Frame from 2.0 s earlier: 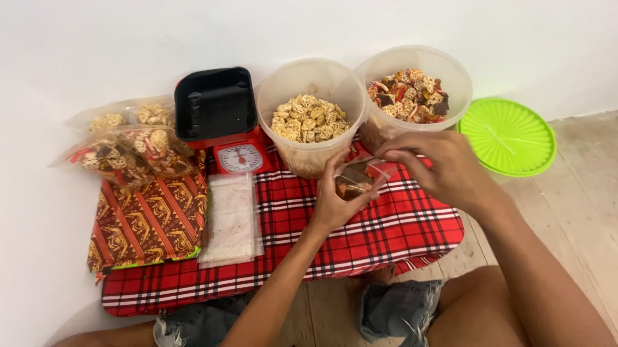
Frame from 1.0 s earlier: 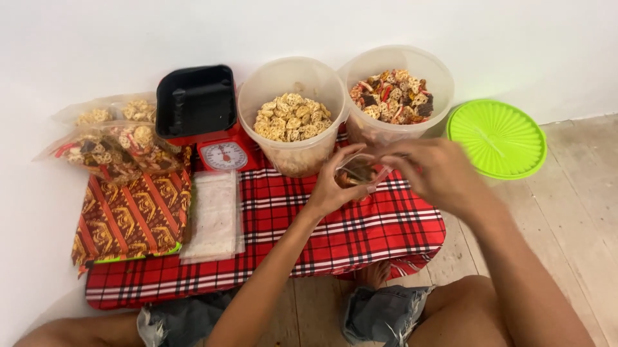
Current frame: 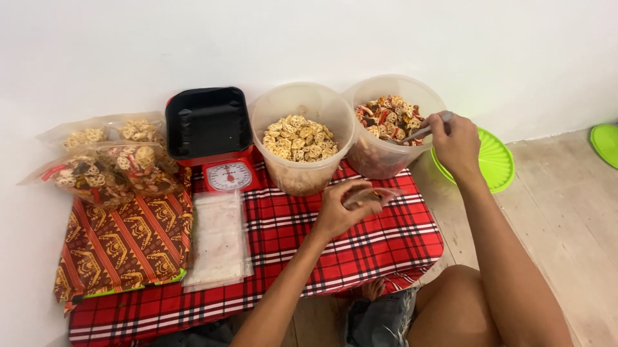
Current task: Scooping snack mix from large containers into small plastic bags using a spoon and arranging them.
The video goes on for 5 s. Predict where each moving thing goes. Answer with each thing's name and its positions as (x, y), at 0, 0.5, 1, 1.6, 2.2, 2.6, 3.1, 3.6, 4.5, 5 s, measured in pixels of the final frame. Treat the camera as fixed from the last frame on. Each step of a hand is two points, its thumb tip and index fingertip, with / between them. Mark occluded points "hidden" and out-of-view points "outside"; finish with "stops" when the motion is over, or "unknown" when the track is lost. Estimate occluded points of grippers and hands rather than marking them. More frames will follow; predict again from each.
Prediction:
metal spoon: (425, 130) (434, 126) (422, 134) (388, 161) (393, 159) (439, 109) (424, 130) (430, 125) (392, 147) (425, 112)
clear zip bag of snack mix: (367, 199) (367, 192) (362, 188) (361, 187) (366, 184) (363, 187) (363, 186) (358, 184) stops
left hand: (379, 206)/(373, 187) (383, 204)/(365, 166) (379, 202)/(364, 171) (376, 201)/(364, 182) (386, 196)/(377, 175) (379, 189)/(379, 177) (383, 199)/(374, 165) (375, 199)/(367, 173) stops
right hand: (434, 118)/(426, 128) (458, 116)/(444, 118) (447, 117)/(436, 122) (406, 151)/(398, 154) (416, 143)/(405, 150) (464, 98)/(451, 105) (439, 114)/(431, 126) (460, 114)/(445, 116) (414, 134)/(402, 142) (442, 102)/(435, 103)

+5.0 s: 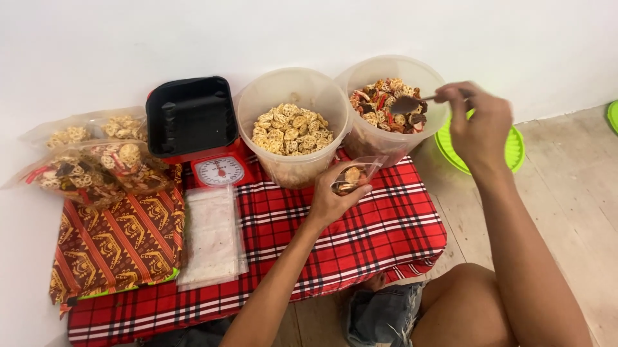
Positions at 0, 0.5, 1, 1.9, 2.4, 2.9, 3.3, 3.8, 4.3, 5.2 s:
metal spoon: (428, 98) (423, 117) (433, 114) (401, 129) (378, 152) (431, 96) (434, 113) (437, 114) (412, 126) (382, 150)
clear zip bag of snack mix: (352, 177) (350, 174) (350, 170) (353, 177) (354, 178) (354, 178) (351, 179) (363, 187) (355, 181) (354, 177)
left hand: (370, 190)/(363, 164) (371, 186)/(360, 161) (369, 184)/(361, 155) (370, 189)/(360, 164) (375, 192)/(365, 162) (373, 195)/(365, 157) (363, 176)/(367, 160) (379, 209)/(366, 165) (375, 201)/(364, 170) (378, 192)/(366, 163)
right hand: (447, 87)/(439, 88) (443, 102)/(434, 111) (457, 96)/(445, 106) (428, 104)/(414, 113) (405, 131)/(393, 135) (461, 85)/(451, 84) (451, 98)/(439, 107) (466, 98)/(453, 104) (441, 103)/(430, 110) (407, 133)/(398, 143)

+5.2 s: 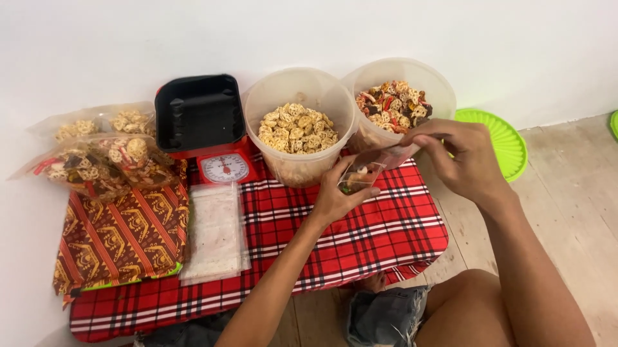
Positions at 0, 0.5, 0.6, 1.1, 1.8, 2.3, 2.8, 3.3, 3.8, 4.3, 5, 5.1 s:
metal spoon: (391, 149) (424, 103) (418, 111) (423, 117) (405, 122) (410, 136) stops
clear zip bag of snack mix: (359, 176) (355, 175) (358, 178) (358, 181) (359, 182) (313, 209) (293, 205) (290, 206) (295, 219) stops
left hand: (383, 192)/(372, 163) (374, 180)/(369, 164) (373, 181)/(371, 167) (369, 175)/(373, 169) (374, 196)/(366, 176) (332, 216)/(327, 195) (302, 205)/(294, 194) (302, 212)/(289, 184) (297, 204)/(296, 198) (300, 208)/(300, 201) (294, 209)/(293, 203) (294, 208)/(292, 204)
right hand: (415, 134)/(406, 143) (441, 92)/(431, 97) (429, 102)/(425, 105) (434, 103)/(426, 113) (420, 110)/(423, 111) (329, 206)/(323, 197) (297, 215)/(296, 192) (296, 226)/(296, 193) (298, 209)/(296, 197) (300, 209)/(298, 202) (310, 203)/(306, 203) (309, 203)/(307, 202)

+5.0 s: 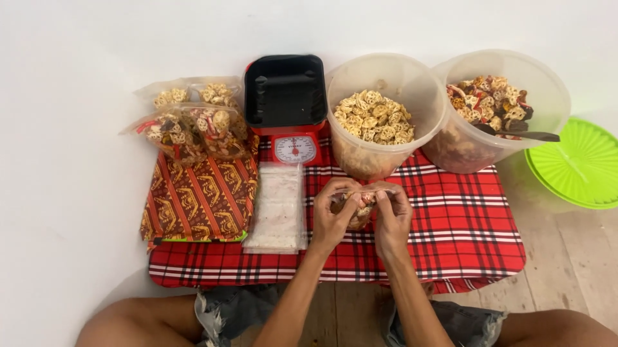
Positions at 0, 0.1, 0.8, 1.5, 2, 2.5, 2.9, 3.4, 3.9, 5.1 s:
left hand: (360, 194)/(360, 188) (360, 194)/(359, 189) (355, 191)/(356, 189) (350, 191)/(350, 190) (355, 193)/(353, 193) (351, 195)/(352, 197) (342, 197)/(342, 193) (346, 198)/(345, 194) (351, 200)/(351, 197) (341, 191)/(340, 188)
right hand: (377, 190)/(373, 190) (376, 190)/(374, 189) (366, 192)/(369, 190) (361, 194)/(363, 189) (356, 197)/(359, 194) (358, 205)/(358, 199) (359, 203)/(358, 198) (359, 201)/(358, 195) (379, 204)/(376, 198) (385, 193)/(385, 192)

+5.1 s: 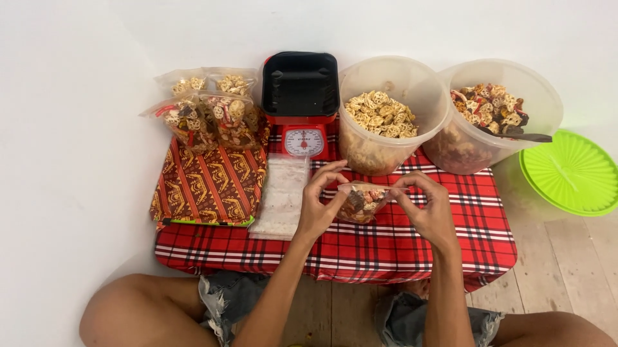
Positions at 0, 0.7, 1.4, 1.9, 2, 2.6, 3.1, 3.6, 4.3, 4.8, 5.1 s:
clear zip bag of snack mix: (363, 202) (345, 175) (314, 63) (321, 70) (323, 69) (323, 62) (327, 56) (242, 35) (187, 145) stops
left hand: (349, 187)/(349, 183) (333, 186)/(327, 156) (306, 91)/(289, 42) (316, 92)/(295, 56) (312, 90)/(290, 55) (308, 83)/(290, 55) (322, 80)/(306, 58) (238, 77)/(212, 16) (203, 162)/(172, 127) (198, 158)/(171, 130) (201, 161)/(174, 139)
right hand: (391, 193)/(391, 191) (349, 195)/(356, 186) (324, 75)/(331, 63) (336, 85)/(346, 72) (339, 85)/(352, 69) (350, 78)/(362, 63) (331, 79)/(349, 56) (269, 74)/(268, 12) (204, 170)/(205, 125) (205, 167)/(214, 128) (230, 176)/(227, 144)

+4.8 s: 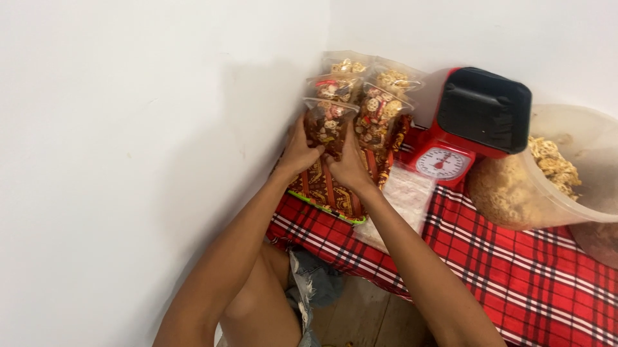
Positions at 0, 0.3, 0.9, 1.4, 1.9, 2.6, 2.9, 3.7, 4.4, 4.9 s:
empty clear zip bag: (404, 202) (404, 202) (404, 202) (412, 218) (556, 260) (540, 233) (534, 222) (507, 222) stops
left hand: (323, 143)/(305, 107) (323, 147)/(302, 117) (344, 173)/(332, 160) (412, 195)/(393, 162) (549, 266)/(497, 176) (494, 276)/(491, 184) (488, 242)/(490, 183) (474, 221)/(479, 182) (480, 222)/(482, 181) (479, 221)/(480, 181)
right hand: (326, 155)/(348, 119) (347, 173)/(356, 139) (420, 193)/(428, 189) (444, 197)/(444, 193) (515, 242)/(518, 212) (485, 269)/(498, 210) (480, 270)/(506, 205) (469, 265)/(478, 207) (469, 266)/(484, 210) (468, 264)/(484, 209)

